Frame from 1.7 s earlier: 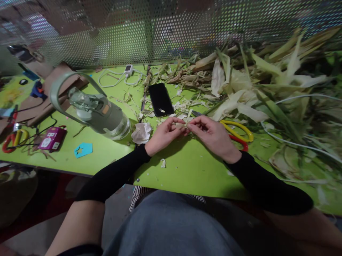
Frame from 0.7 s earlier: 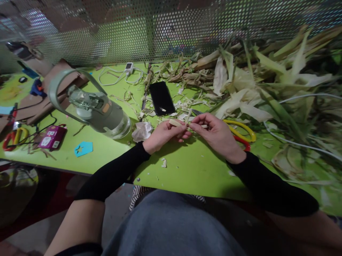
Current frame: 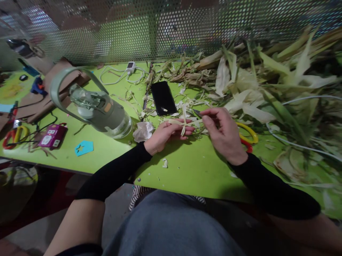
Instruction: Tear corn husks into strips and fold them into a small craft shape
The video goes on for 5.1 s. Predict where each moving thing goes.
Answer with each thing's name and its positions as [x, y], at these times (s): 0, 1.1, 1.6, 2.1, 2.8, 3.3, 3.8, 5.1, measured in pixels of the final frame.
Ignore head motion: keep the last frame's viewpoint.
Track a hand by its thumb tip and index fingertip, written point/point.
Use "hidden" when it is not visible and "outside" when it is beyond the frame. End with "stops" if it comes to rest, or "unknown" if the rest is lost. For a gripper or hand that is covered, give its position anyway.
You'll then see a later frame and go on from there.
small folded corn husk craft: [185, 124] [192, 130] [185, 123] [185, 124] [188, 128] [185, 125] [187, 126] [189, 129]
left hand: [185, 126]/[192, 122] [185, 131]/[186, 125] [188, 124]/[182, 121] [185, 127]/[183, 120] [192, 129]/[187, 126] [188, 127]/[185, 125] [190, 128]/[185, 127] [192, 124]/[187, 133]
right hand: [201, 117]/[198, 115] [194, 129]/[193, 132] [186, 129]/[188, 126] [188, 132]/[188, 130] [188, 128]/[189, 128] [191, 130]/[184, 126] [191, 131]/[185, 130] [189, 129]/[192, 130]

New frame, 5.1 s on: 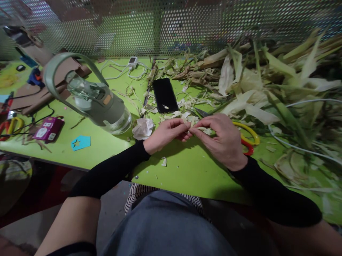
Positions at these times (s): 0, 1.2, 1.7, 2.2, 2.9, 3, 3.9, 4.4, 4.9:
small folded corn husk craft: [190, 127] [186, 130] stops
left hand: [195, 121]/[188, 131] [188, 134]/[189, 135] [186, 129]/[189, 136] [186, 135]/[186, 142] [188, 129]/[194, 134] [188, 131]/[194, 134] [191, 136]/[195, 133] stops
right hand: [191, 127]/[193, 129] [190, 131]/[185, 130] [192, 130]/[185, 126] [189, 133]/[187, 133] [193, 132]/[184, 131] [193, 132]/[185, 132] [193, 133]/[190, 134] [193, 132]/[191, 133] [194, 133]/[188, 135]

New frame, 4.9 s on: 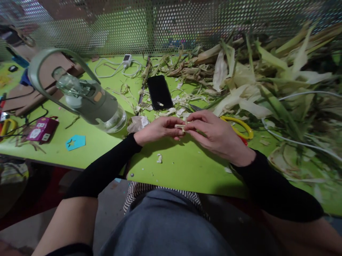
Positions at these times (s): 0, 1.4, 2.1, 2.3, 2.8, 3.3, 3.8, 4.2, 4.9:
small folded corn husk craft: [182, 127] [182, 127] [183, 118] [182, 117] [182, 117] [184, 119] [186, 119] [185, 126] [185, 124]
left hand: [187, 134]/[189, 130] [186, 129]/[186, 125] [186, 123]/[185, 117] [185, 121]/[182, 116] [186, 122]/[184, 112] [184, 120]/[182, 114] [185, 120]/[186, 117] [184, 131]/[189, 110] [186, 126]/[188, 120]
right hand: [188, 128]/[182, 130] [186, 124]/[182, 124] [189, 126]/[180, 121] [188, 127]/[177, 119] [183, 123]/[183, 118] [184, 123]/[188, 125] unknown

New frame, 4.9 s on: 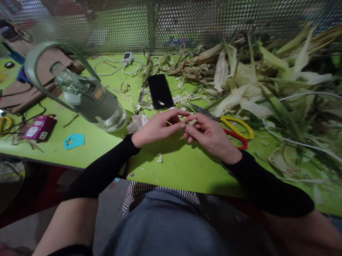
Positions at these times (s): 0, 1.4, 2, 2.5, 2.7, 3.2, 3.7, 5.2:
small folded corn husk craft: [186, 124] [185, 120] [184, 126] [184, 129] [187, 130] [189, 133] [191, 127] [187, 127]
left hand: [188, 125]/[190, 119] [191, 124]/[186, 124] [186, 132]/[187, 120] [189, 134]/[189, 121] [192, 134]/[189, 127] [194, 138]/[187, 141] [192, 134]/[184, 138] [184, 129]/[176, 132]
right hand: [181, 127]/[182, 125] [187, 117]/[192, 128] [185, 124]/[187, 121] [183, 126]/[186, 132] [185, 122]/[190, 128] [187, 122]/[194, 130] [191, 114]/[192, 117] [187, 128]/[189, 128]

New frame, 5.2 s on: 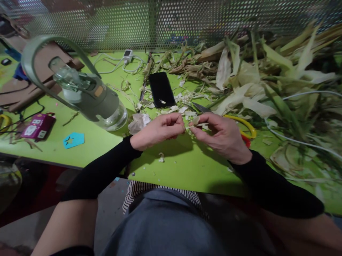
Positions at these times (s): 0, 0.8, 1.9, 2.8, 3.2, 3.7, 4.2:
left hand: [186, 128]/[178, 131] [191, 127]/[189, 123] [188, 122]/[186, 122] [195, 134]/[190, 136] [193, 128]/[188, 123] [194, 121]/[185, 124] [188, 127]/[179, 136]
right hand: [189, 127]/[191, 128] [186, 124]/[190, 114] [190, 122]/[203, 135] [187, 122]/[190, 129] [198, 108]/[194, 119] [190, 117]/[194, 129] [184, 126]/[199, 137]

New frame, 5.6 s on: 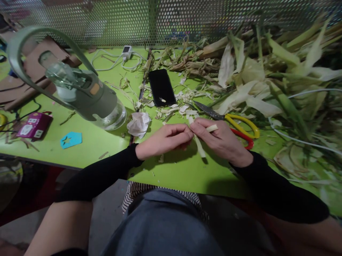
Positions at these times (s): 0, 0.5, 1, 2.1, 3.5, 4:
small folded corn husk craft: [194, 133] [196, 136] [192, 128] [192, 126] [197, 139] [194, 120]
left hand: [201, 133]/[186, 145] [195, 144]/[183, 150] [197, 130]/[182, 137] [195, 129]/[187, 124] [201, 146]/[193, 137] [190, 122]/[188, 120]
right hand: [187, 123]/[204, 136] [188, 124]/[203, 138] [190, 121]/[202, 135] [188, 125]/[204, 141] [192, 121]/[206, 139] [196, 117]/[201, 130]

